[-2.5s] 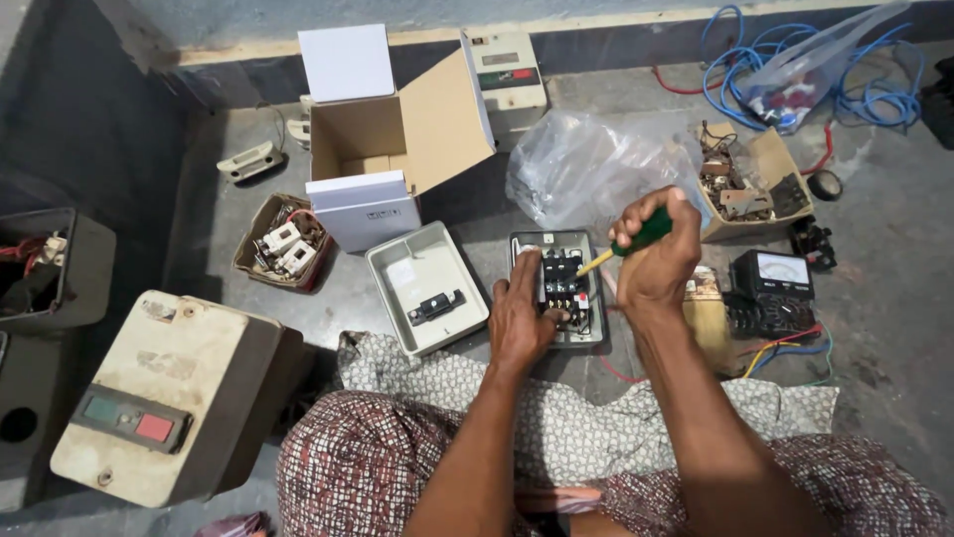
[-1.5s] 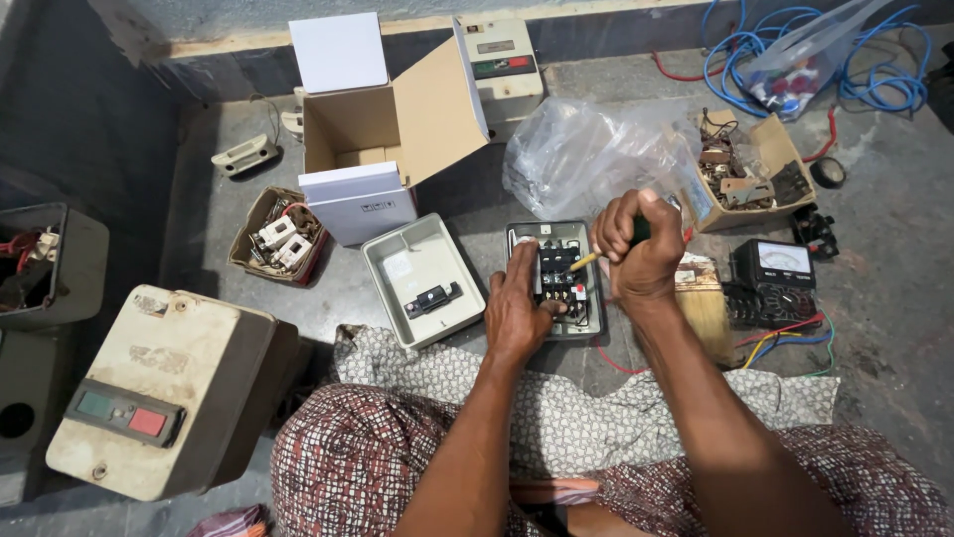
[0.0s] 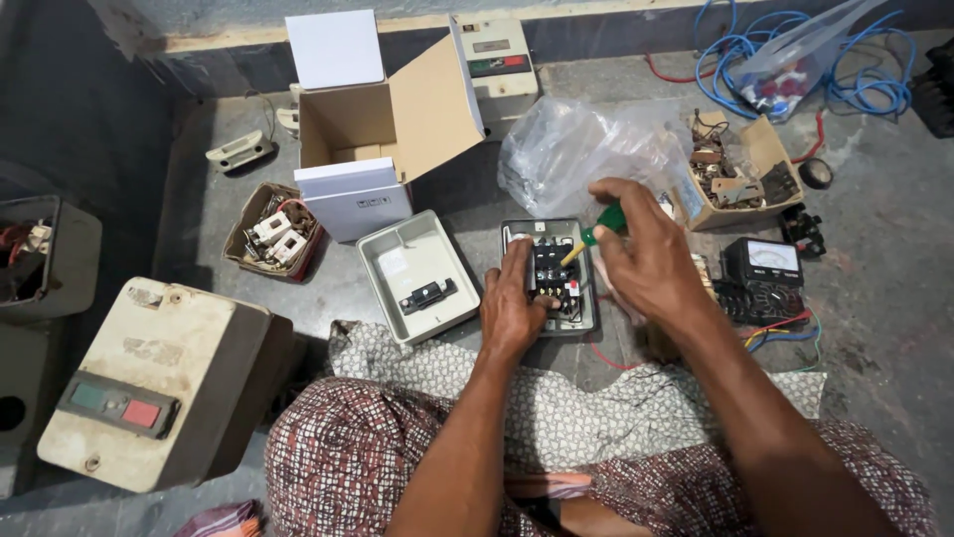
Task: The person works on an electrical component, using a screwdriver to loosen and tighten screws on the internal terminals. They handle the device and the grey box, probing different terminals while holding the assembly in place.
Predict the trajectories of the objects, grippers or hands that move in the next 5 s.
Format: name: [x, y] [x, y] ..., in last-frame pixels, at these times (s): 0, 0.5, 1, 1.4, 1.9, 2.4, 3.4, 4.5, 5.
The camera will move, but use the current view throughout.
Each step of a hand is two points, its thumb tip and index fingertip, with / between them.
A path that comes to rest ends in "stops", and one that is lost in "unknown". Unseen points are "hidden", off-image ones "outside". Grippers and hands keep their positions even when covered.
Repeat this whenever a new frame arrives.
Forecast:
left hand: [553, 307]/[525, 237] [553, 306]/[525, 236] [553, 306]/[522, 237] [554, 305]/[523, 235] [554, 305]/[523, 236] [554, 306]/[524, 237] [555, 305]/[557, 264] [554, 295]/[529, 239] [563, 253]/[566, 251]
right hand: [597, 227]/[596, 180] [583, 229]/[589, 201] [586, 223]/[591, 193] [596, 220]/[604, 191] [589, 222]/[595, 199] [586, 224]/[588, 197] [588, 218]/[590, 195] [572, 224]/[577, 195] [582, 188]/[578, 217]

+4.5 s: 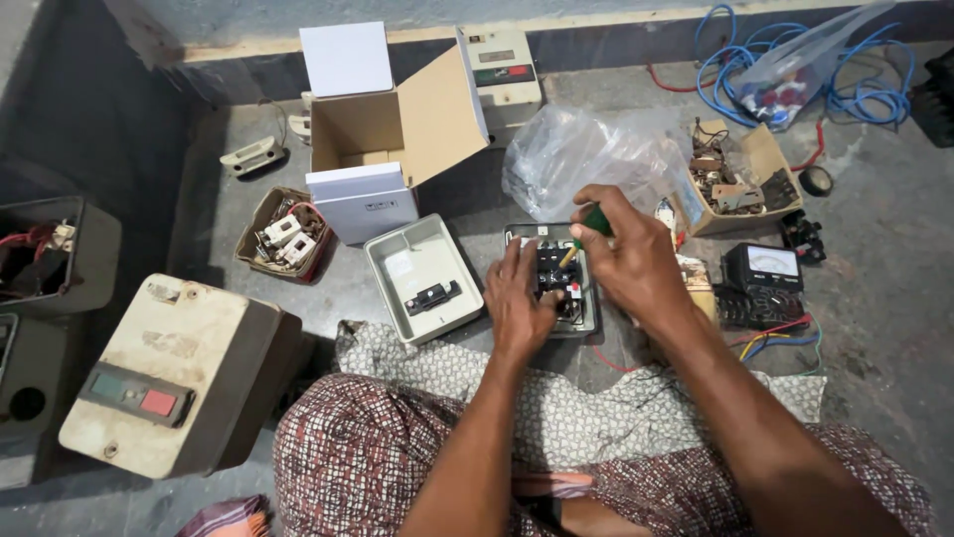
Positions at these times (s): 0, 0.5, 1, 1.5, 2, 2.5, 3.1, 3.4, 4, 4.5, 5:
green-handled screwdriver with yellow shaft: [581, 242] [590, 229] [588, 234] [583, 237] [602, 237] [621, 237] [611, 241] [606, 240] [596, 238] [588, 236] [565, 225]
left hand: [557, 297]/[533, 242] [567, 254]/[569, 253] [574, 253]/[573, 248] [577, 253]/[577, 251] [582, 264]/[581, 258] [539, 284]/[516, 243] [559, 285]/[511, 246] [560, 285]/[511, 246] [561, 286]/[511, 247] [561, 289]/[510, 247] [562, 295]/[508, 247]
right hand: [575, 225]/[579, 197] [584, 190]/[580, 218] [599, 187]/[590, 229] [591, 186]/[589, 226] [615, 180]/[597, 226] [703, 172]/[665, 211] [673, 182]/[647, 223] [665, 177]/[638, 223] [638, 178]/[622, 221] [627, 174]/[603, 212] [564, 219]/[573, 160]

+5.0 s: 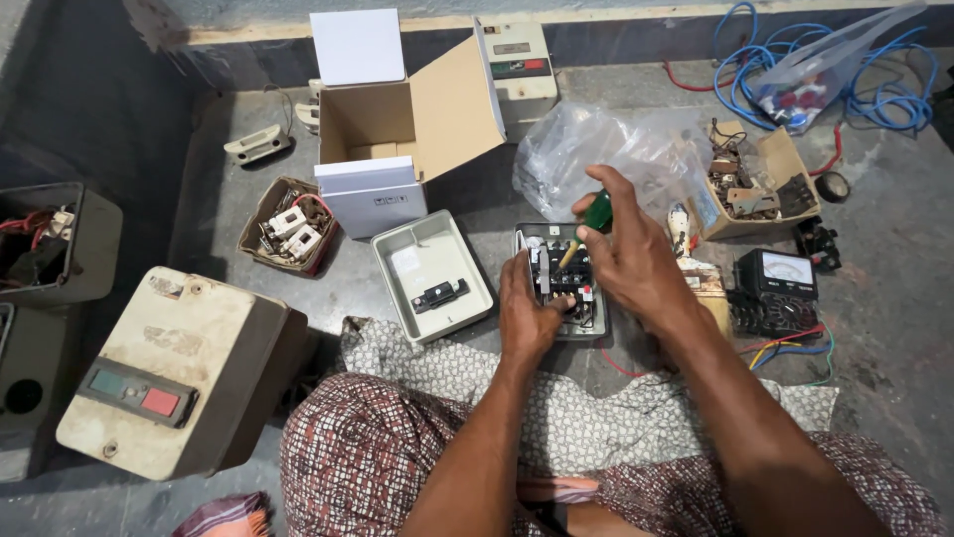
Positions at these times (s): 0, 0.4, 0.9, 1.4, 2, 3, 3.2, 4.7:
green-handled screwdriver with yellow shaft: [583, 234] [582, 240] [579, 241] [575, 244] [581, 235] [581, 234] [580, 237] [650, 251]
left hand: [572, 301]/[518, 251] [571, 301]/[520, 251] [568, 300]/[518, 248] [552, 295]/[556, 263] [563, 257]/[572, 255] [569, 257]/[567, 254] [568, 258]/[570, 254] [558, 312]/[533, 273]
right hand: [581, 228]/[594, 168] [581, 231]/[588, 184] [574, 223]/[584, 191] [570, 227]/[580, 198] [573, 190]/[576, 234] [587, 178]/[585, 218] [577, 182]/[592, 225] [733, 187]/[683, 232]

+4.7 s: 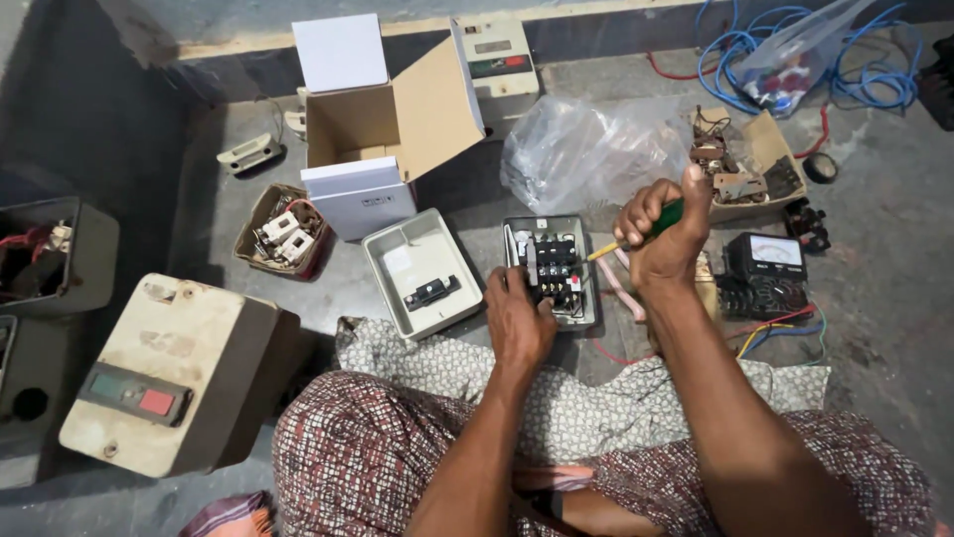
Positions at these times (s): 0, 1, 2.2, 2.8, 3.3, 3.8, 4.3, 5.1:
green-handled screwdriver with yellow shaft: [629, 239] [605, 235] [593, 228] [599, 230] [600, 229] [593, 220] [591, 222] [622, 222]
left hand: [545, 305]/[520, 268] [548, 305]/[518, 272] [569, 256]/[576, 246] [519, 252]/[528, 247] [526, 253]/[532, 243] [587, 246]/[585, 241] [580, 250]/[577, 250] [557, 325]/[561, 309]
right hand: [705, 171]/[661, 219] [626, 178]/[618, 214] [606, 162]/[605, 205] [617, 161]/[615, 202] [621, 164]/[613, 204] [589, 171]/[598, 213] [579, 169]/[597, 210] [608, 185]/[606, 208]

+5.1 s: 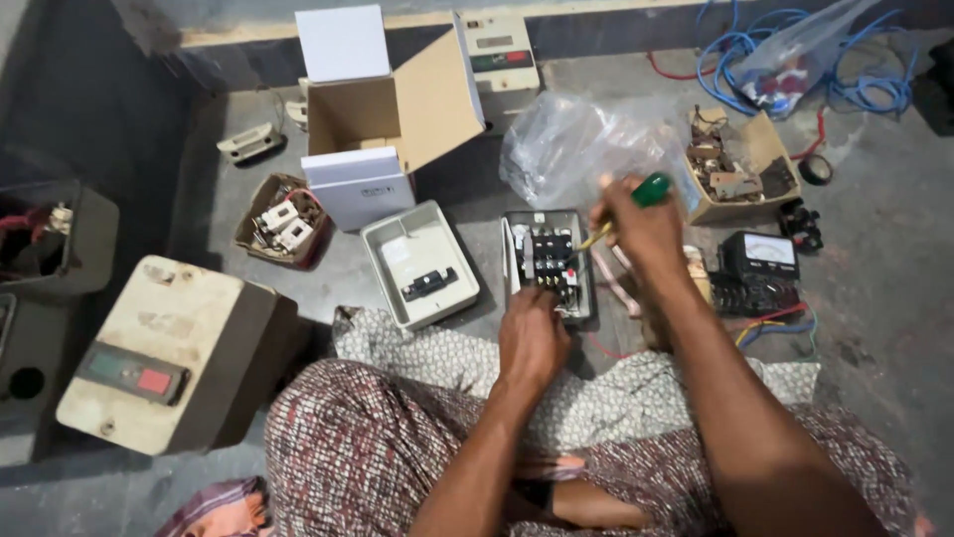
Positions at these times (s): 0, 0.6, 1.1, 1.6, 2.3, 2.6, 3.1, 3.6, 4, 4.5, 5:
green-handled screwdriver with yellow shaft: [619, 218] [633, 299] [623, 313] [610, 321] [609, 319] [591, 312] [588, 319] [578, 328] [573, 321] stops
left hand: [553, 318]/[557, 303] [571, 344]/[549, 314] [563, 340]/[549, 312] [557, 342]/[546, 314] [558, 340]/[545, 312] [556, 346]/[544, 314] [554, 336]/[545, 314] [547, 334]/[545, 309] [524, 314]/[504, 299] [516, 305]/[503, 306] [511, 300]/[506, 299]
right hand: [606, 181]/[603, 204] [644, 264]/[636, 278] [633, 304]/[624, 307] [622, 325]/[612, 324] [624, 322]/[610, 317] [601, 309]/[595, 330] [585, 321]/[601, 316] [569, 332]/[585, 318] [578, 332]/[582, 316] [582, 320]/[603, 305] [582, 328]/[579, 305]

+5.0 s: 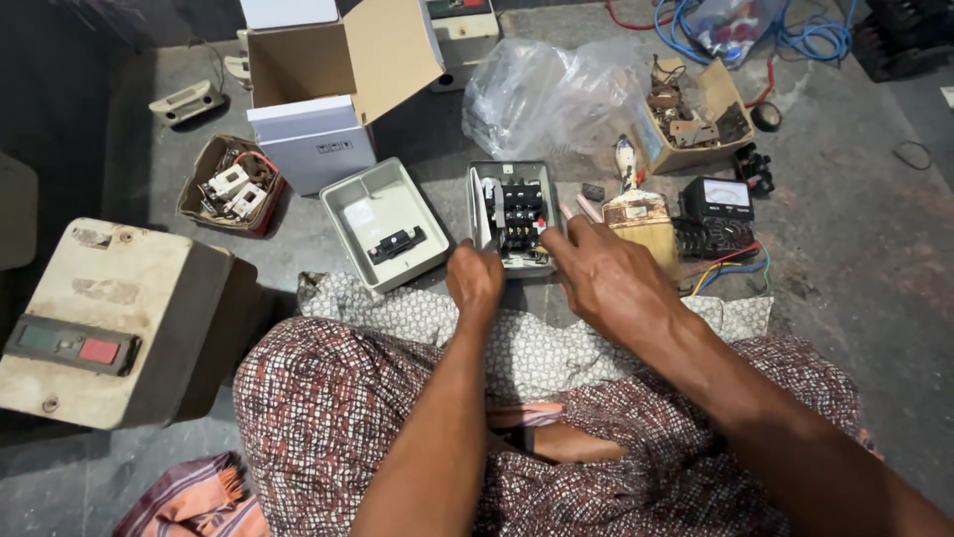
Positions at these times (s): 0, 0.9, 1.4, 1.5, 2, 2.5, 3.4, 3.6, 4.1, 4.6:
green-handled screwdriver with yellow shaft: [556, 254] [596, 217] [618, 196] [638, 188] [626, 226] [614, 219] [638, 208] [599, 251] stops
left hand: [485, 252]/[480, 252] [487, 242]/[491, 242] [483, 245]/[484, 237] [483, 246]/[484, 239] [481, 244]/[483, 243] [482, 248]/[485, 243] [483, 247]/[484, 242] [484, 247]/[485, 245] [480, 245]/[464, 243] [491, 277]/[482, 257]
right hand: [560, 263]/[555, 242] [568, 255]/[560, 218] [647, 203]/[657, 190] [666, 187]/[690, 174] [650, 223]/[667, 210] [633, 215]/[649, 200] [654, 213]/[681, 208] [610, 253]/[628, 248] [631, 231]/[645, 230] [622, 234]/[634, 237]

